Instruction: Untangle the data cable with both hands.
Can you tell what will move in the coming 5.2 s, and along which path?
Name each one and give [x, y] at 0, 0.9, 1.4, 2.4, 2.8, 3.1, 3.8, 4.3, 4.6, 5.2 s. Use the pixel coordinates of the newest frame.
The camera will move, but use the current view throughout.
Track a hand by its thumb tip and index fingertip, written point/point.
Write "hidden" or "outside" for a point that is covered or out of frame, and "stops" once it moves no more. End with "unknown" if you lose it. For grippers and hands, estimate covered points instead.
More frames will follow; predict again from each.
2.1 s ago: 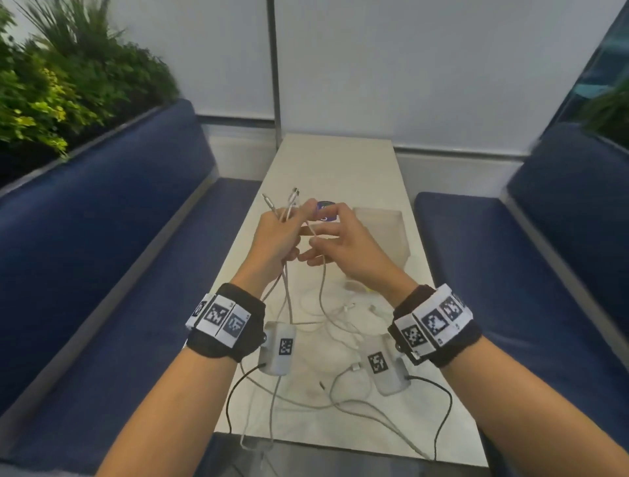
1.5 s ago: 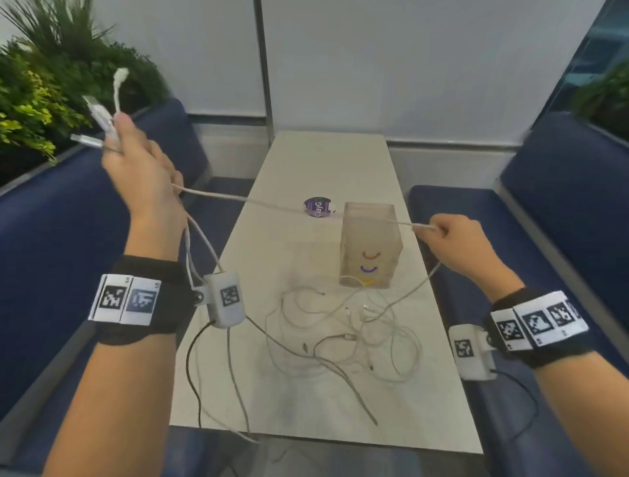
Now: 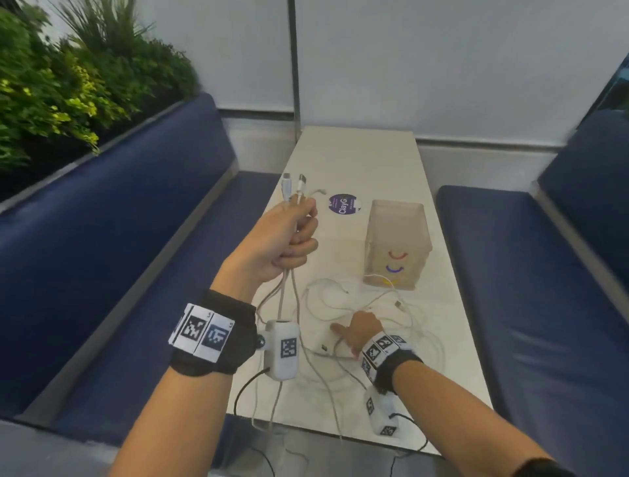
bunch of white data cables: [292, 295] [227, 272] [253, 282] [299, 268] [278, 254] [269, 260] [254, 277] [257, 283] [333, 298] [206, 264]
left hand: [313, 202]/[311, 218] [234, 170]/[238, 188] [282, 193]/[278, 216] [310, 176]/[313, 191] [246, 150]/[251, 165] [241, 146]/[246, 161] [207, 159]/[216, 163] [238, 164]/[244, 177] [347, 220]/[331, 250] [138, 160]/[145, 189]
right hand: [333, 325]/[354, 333] [352, 351]/[346, 342] [348, 272]/[345, 263] [346, 258]/[351, 270] [371, 235]/[383, 248] [369, 263]/[373, 263] [381, 276]/[390, 287] [377, 283]/[381, 295] [360, 255]/[360, 272] [406, 270]/[441, 286]

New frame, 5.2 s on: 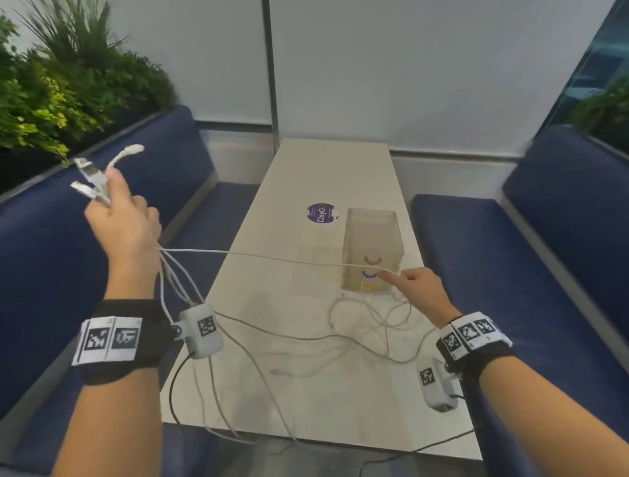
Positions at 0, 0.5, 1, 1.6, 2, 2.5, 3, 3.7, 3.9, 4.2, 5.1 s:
bunch of white data cables: [182, 273] [271, 301] [318, 305] [248, 264] [236, 270] [218, 260] [234, 281] [255, 300] [275, 294] [303, 289] [247, 271]
left hand: [111, 171]/[118, 200] [287, 215]/[281, 243] [330, 231]/[335, 256] [228, 150]/[242, 185] [239, 190]/[244, 195] [209, 206]/[225, 187] [233, 216]/[236, 221] [256, 235]/[254, 232] [288, 227]/[264, 233] [322, 219]/[305, 221] [184, 173]/[192, 181]
right hand: [380, 274]/[413, 288] [361, 245]/[346, 284] [338, 282]/[335, 273] [345, 277]/[341, 297] [365, 258]/[350, 263] [402, 417]/[403, 427] [349, 311]/[331, 309] [332, 286]/[329, 287] [331, 243]/[328, 241] [322, 229]/[322, 224] [400, 322]/[370, 307]

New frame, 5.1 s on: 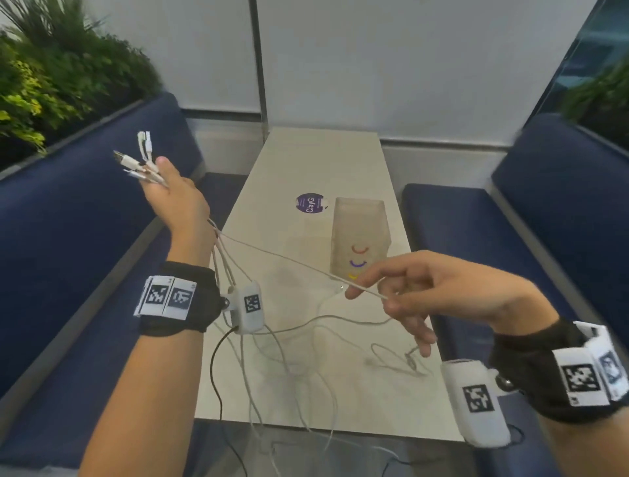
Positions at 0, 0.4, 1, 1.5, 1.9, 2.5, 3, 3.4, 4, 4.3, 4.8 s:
bunch of white data cables: [226, 261] [207, 267] [206, 273] [174, 274] [214, 274] [244, 271] [257, 276] [259, 274] [255, 278] stops
left hand: [161, 161]/[170, 169] [138, 174]/[142, 177] [138, 184]/[141, 185] [98, 197]/[92, 198] [163, 188]/[168, 191] [217, 178]/[230, 198] [254, 197]/[253, 205] [252, 198]/[248, 209] [248, 202]/[245, 214] [248, 203]/[246, 214] [241, 201]/[242, 211]
right hand: [378, 310]/[349, 295] [425, 256]/[407, 241] [394, 263]/[389, 282] [425, 241]/[417, 250] [372, 215]/[349, 204] [368, 229]/[353, 211] [367, 239]/[346, 236] [366, 214]/[348, 201] [359, 260]/[374, 249] [380, 255]/[346, 241] [393, 380]/[338, 333]

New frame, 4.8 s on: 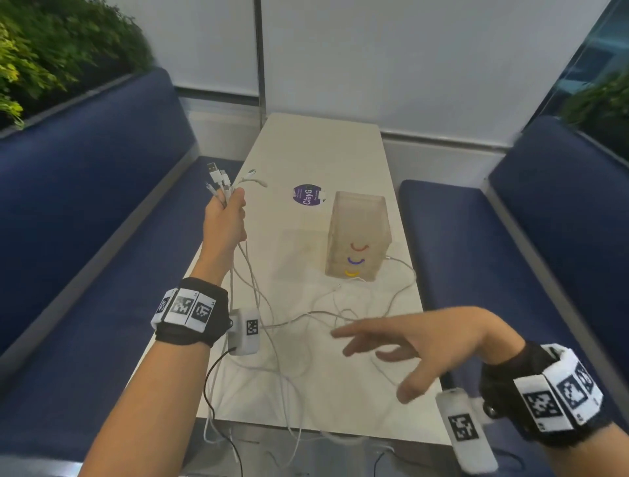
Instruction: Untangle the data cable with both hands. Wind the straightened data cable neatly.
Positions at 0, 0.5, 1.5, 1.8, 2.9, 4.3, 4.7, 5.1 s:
bunch of white data cables: [248, 277] [239, 279] [276, 273] [227, 273] [190, 299] [341, 299] [368, 283] [407, 316]
left hand: [239, 192]/[239, 202] [231, 197]/[231, 208] [290, 200]/[294, 216] [198, 192]/[202, 197] [179, 210]/[178, 219] [359, 176]/[350, 209] [387, 166]/[362, 210] [448, 311]/[400, 330]
right hand: [395, 390]/[338, 338] [370, 313]/[332, 291] [295, 237]/[297, 246] [357, 253]/[362, 256] [281, 319]/[287, 327] [329, 246]/[324, 255] [358, 265]/[363, 290] [389, 285]/[391, 294]

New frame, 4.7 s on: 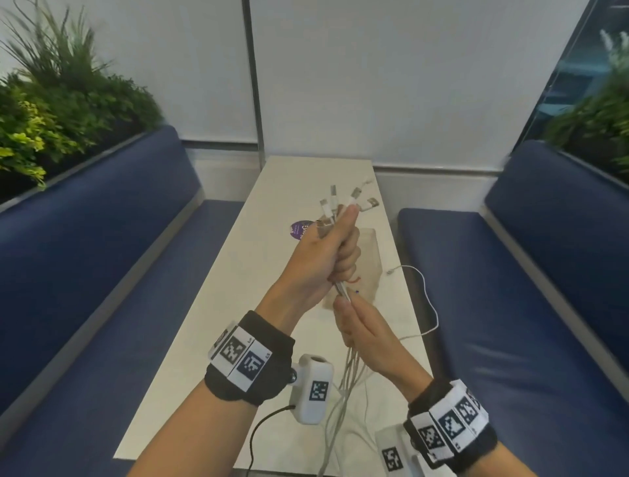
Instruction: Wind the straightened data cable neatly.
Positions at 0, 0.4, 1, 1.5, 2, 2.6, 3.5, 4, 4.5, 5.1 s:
bunch of white data cables: [346, 315] [392, 346] [365, 299] [340, 282] [382, 315] [350, 291] [371, 319] [338, 291] [326, 276] [306, 263]
left hand: [353, 207]/[333, 247] [414, 338]/[371, 359] [334, 284]/[333, 282] [342, 225]/[349, 246] [391, 286]/[356, 311] [342, 257]/[336, 295] [383, 291]/[351, 325] [362, 317]/[356, 316] [338, 283]/[316, 295] [320, 259]/[285, 280]
right hand: [337, 298]/[346, 322] [379, 315]/[383, 325] [347, 272]/[348, 274] [337, 284]/[334, 296] [345, 314]/[356, 322] [345, 269]/[343, 267] [339, 310]/[337, 315] [339, 303]/[339, 295] [348, 300]/[344, 287] [342, 293]/[341, 262]

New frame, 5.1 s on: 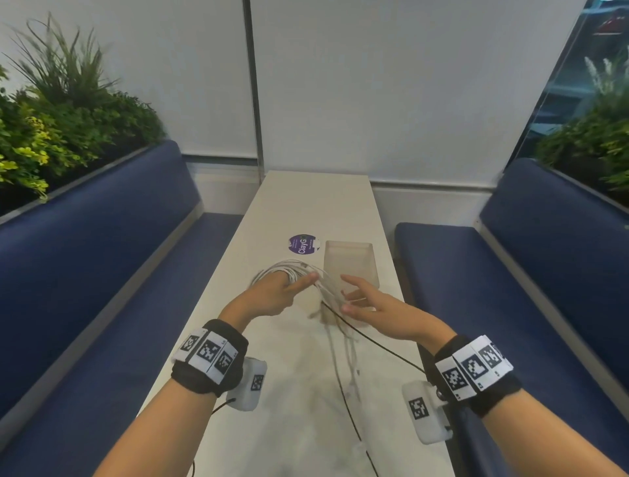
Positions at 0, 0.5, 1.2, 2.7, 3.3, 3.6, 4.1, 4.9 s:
bunch of white data cables: [305, 277] [303, 264] [314, 274] [340, 281] [336, 305] [318, 289] [311, 285] [306, 268]
left hand: [318, 274]/[283, 295] [327, 275]/[325, 283] [339, 298]/[318, 279] [356, 304]/[353, 323] [349, 331]/[322, 340] [342, 304]/[327, 321] [318, 242]/[328, 285] [328, 248]/[320, 264]
right hand: [340, 308]/[339, 277] [336, 317]/[346, 253] [332, 291]/[338, 297] [341, 268]/[317, 280] [319, 314]/[313, 309] [316, 286]/[299, 274] [320, 312]/[304, 271] [312, 315]/[330, 293]

